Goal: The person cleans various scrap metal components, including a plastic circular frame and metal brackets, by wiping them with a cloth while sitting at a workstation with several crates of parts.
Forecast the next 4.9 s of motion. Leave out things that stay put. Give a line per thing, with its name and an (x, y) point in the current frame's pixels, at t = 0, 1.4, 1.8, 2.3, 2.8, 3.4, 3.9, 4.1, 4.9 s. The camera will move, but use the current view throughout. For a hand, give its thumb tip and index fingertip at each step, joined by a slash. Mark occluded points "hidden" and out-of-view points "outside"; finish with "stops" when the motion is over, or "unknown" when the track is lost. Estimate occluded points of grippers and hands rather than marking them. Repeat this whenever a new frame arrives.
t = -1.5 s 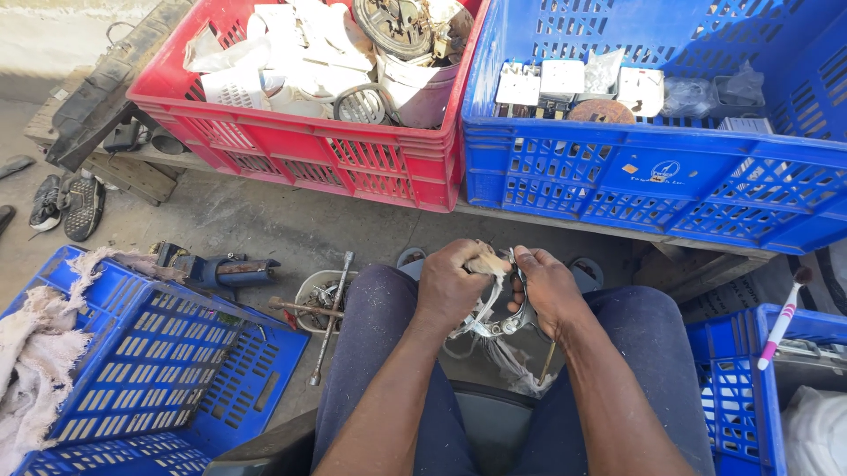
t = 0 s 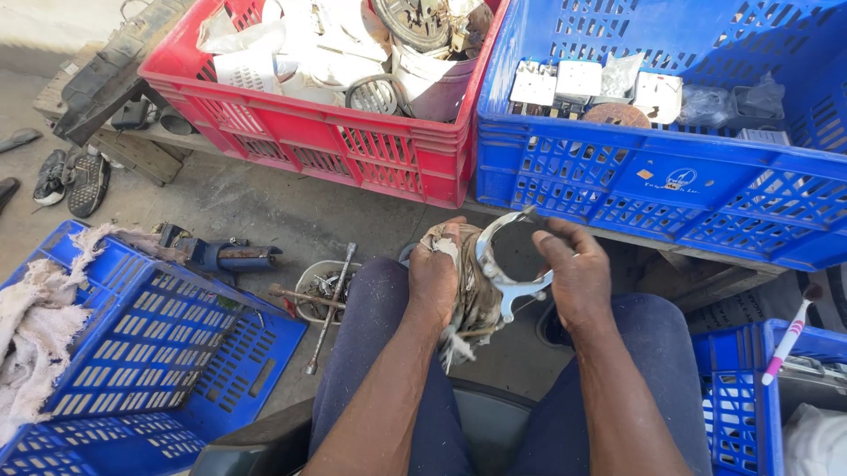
chrome bicycle brake caliper: (510, 271) (501, 217) (449, 211) (499, 238) (475, 249) (481, 237) (508, 234) (519, 232) (515, 222)
dirty frayed cleaning rag: (466, 284) (455, 239) (421, 225) (478, 252) (465, 243) (467, 241) (464, 250) (470, 253) (499, 259)
left hand: (453, 225)/(467, 218) (480, 237)/(479, 235) (411, 215)/(427, 222) (481, 248)/(483, 234) (453, 230)/(439, 237) (446, 228)/(450, 235) (447, 239)/(445, 203) (469, 248)/(461, 212) (484, 245)/(464, 218)
right hand: (542, 234)/(551, 221) (508, 259)/(505, 251) (439, 300)/(448, 271) (537, 240)/(522, 262) (502, 244)/(495, 274) (518, 238)/(500, 268) (570, 229)/(537, 248) (578, 226)/(539, 243) (563, 233)/(541, 255)

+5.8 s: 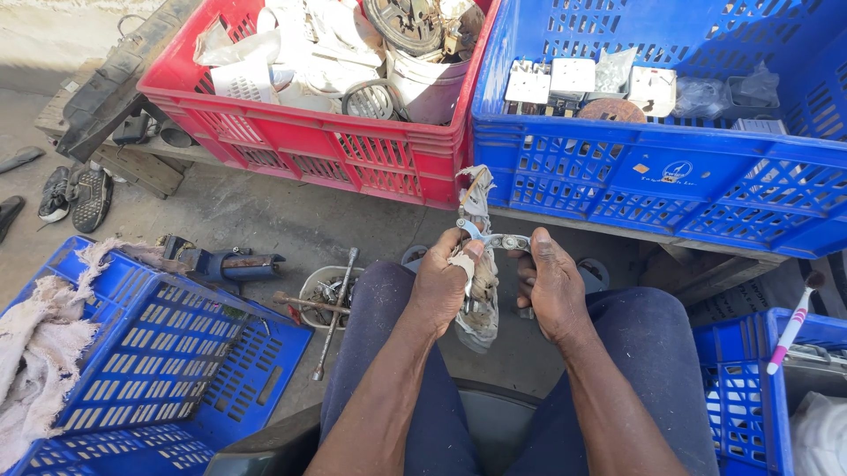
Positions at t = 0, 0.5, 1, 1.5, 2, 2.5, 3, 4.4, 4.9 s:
chrome bicycle brake caliper: (490, 241) (518, 241) (513, 253) (526, 223) (542, 219) (521, 254) (509, 268) (557, 237) (535, 243)
dirty frayed cleaning rag: (479, 284) (475, 251) (494, 265) (476, 247) (450, 246) (491, 292) (481, 296) (464, 263) (483, 286)
left hand: (481, 244)/(483, 226) (462, 241)/(453, 212) (476, 258)/(496, 227) (461, 270)/(458, 259) (385, 218)/(427, 210) (478, 246)/(483, 245) (446, 223)/(475, 236) (410, 225)/(427, 219) (494, 274)/(473, 234)
right hand: (546, 236)/(508, 261) (552, 231)/(525, 262) (535, 243)/(515, 269) (572, 234)/(547, 253) (609, 216)/(593, 246) (557, 228)/(524, 238) (527, 239)/(498, 241) (571, 229)/(544, 243) (547, 233)/(525, 237)

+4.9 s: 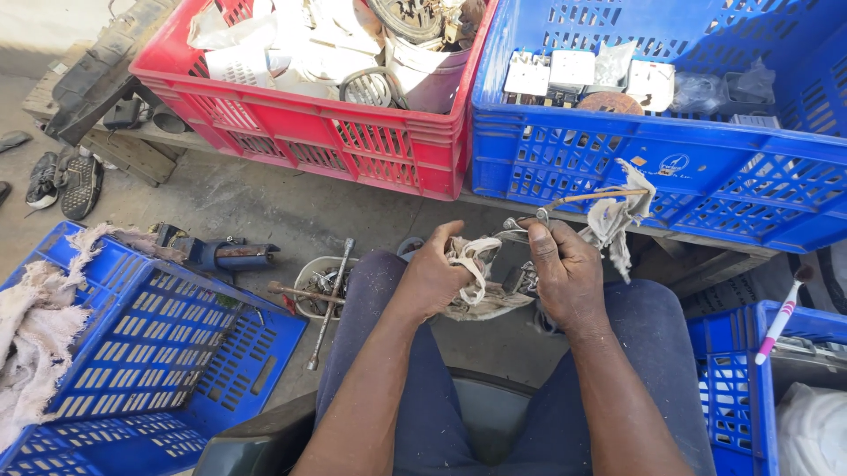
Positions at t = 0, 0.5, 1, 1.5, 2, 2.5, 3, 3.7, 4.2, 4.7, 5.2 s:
chrome bicycle brake caliper: (529, 235) (558, 221) (555, 227) (543, 228) (481, 248) (513, 235) (485, 247) (573, 227) (550, 247) (540, 247) (510, 249)
dirty frayed cleaning rag: (476, 278) (486, 279) (466, 254) (489, 251) (559, 300) (582, 296) (565, 296) (450, 272) (504, 301) (476, 280) (461, 271)
left hand: (488, 265)/(467, 226) (477, 249)/(487, 238) (462, 249)/(468, 230) (485, 254)/(476, 226) (471, 265)/(464, 267) (476, 266)/(482, 230) (478, 248)/(469, 244) (372, 230)/(405, 236) (506, 282)/(511, 275) (463, 266)/(460, 240) (411, 236)/(454, 220)
right hand: (541, 225)/(519, 229) (591, 212)/(565, 209) (567, 223)/(565, 218) (523, 232)/(533, 225) (470, 260)/(476, 248) (505, 241)/(508, 236) (483, 250)/(490, 246) (583, 222)/(584, 217) (583, 223)/(561, 233) (582, 230)/(543, 242) (533, 230)/(506, 228)

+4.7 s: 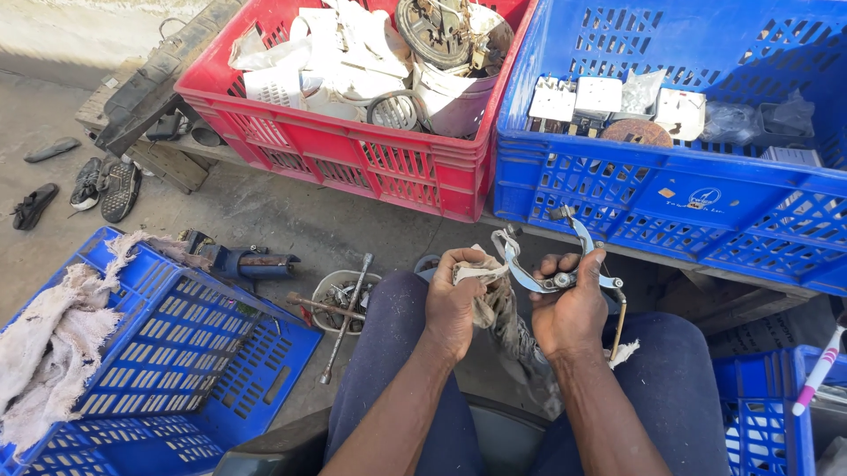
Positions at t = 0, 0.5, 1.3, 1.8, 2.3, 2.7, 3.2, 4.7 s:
chrome bicycle brake caliper: (562, 271) (531, 272) (514, 275) (498, 284) (517, 278) (457, 252) (523, 295) (560, 275)
dirty frayed cleaning rag: (496, 301) (481, 291) (484, 295) (475, 304) (496, 301) (459, 295) (499, 303) (511, 313)
left hand: (483, 286)/(481, 260) (432, 253)/(476, 239) (482, 269)/(474, 238) (445, 253)/(457, 254) (483, 267)/(478, 235) (416, 241)/(421, 222) (478, 267)/(487, 233) (507, 274)/(506, 258)
right hand: (607, 257)/(567, 266) (556, 254)/(529, 250) (535, 259)/(511, 255) (511, 269)/(489, 281) (542, 260)/(517, 251) (510, 271)/(500, 288) (547, 255)/(524, 283) (606, 246)/(566, 255)

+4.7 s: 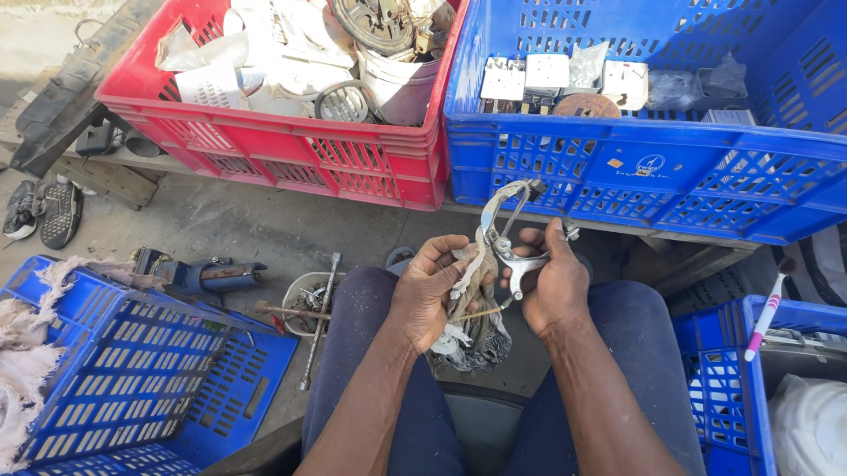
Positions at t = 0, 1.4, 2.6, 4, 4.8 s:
chrome bicycle brake caliper: (519, 258) (544, 246) (585, 234) (538, 227) (507, 241)
dirty frayed cleaning rag: (474, 301) (475, 289) (483, 326) (456, 305) (449, 298)
left hand: (465, 263)/(464, 246) (533, 298)/(525, 315) (462, 276)/(479, 257) (450, 256)/(441, 259) (432, 250)/(424, 248)
right hand: (559, 224)/(522, 237) (593, 219)/(558, 238) (613, 222)/(591, 236) (575, 213)/(555, 225) (489, 267)/(489, 210)

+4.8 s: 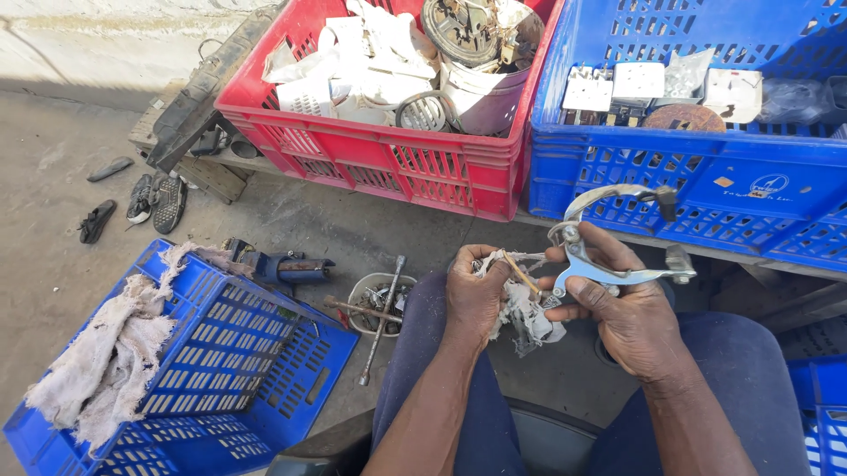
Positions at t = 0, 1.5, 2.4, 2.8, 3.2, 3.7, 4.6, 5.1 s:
chrome bicycle brake caliper: (596, 258) (635, 244) (592, 271) (593, 278) (594, 278) (560, 293) (573, 338) (560, 338)
dirty frayed cleaning rag: (523, 311) (518, 299) (533, 295) (537, 333) (529, 330) (489, 277) (521, 287) (528, 293)
left hand: (509, 260)/(500, 257) (517, 272)/(517, 258) (549, 264)/(540, 259) (535, 267)/(542, 270) (526, 261)/(535, 270) (438, 227)/(455, 214) (494, 258)/(506, 285) (523, 279)/(532, 265)
right hand: (574, 283)/(577, 224) (625, 269)/(601, 223) (607, 258)/(570, 262) (606, 262)/(575, 269) (584, 285)/(576, 285) (561, 309)/(562, 303) (578, 309)/(588, 326) (567, 301)/(586, 335)

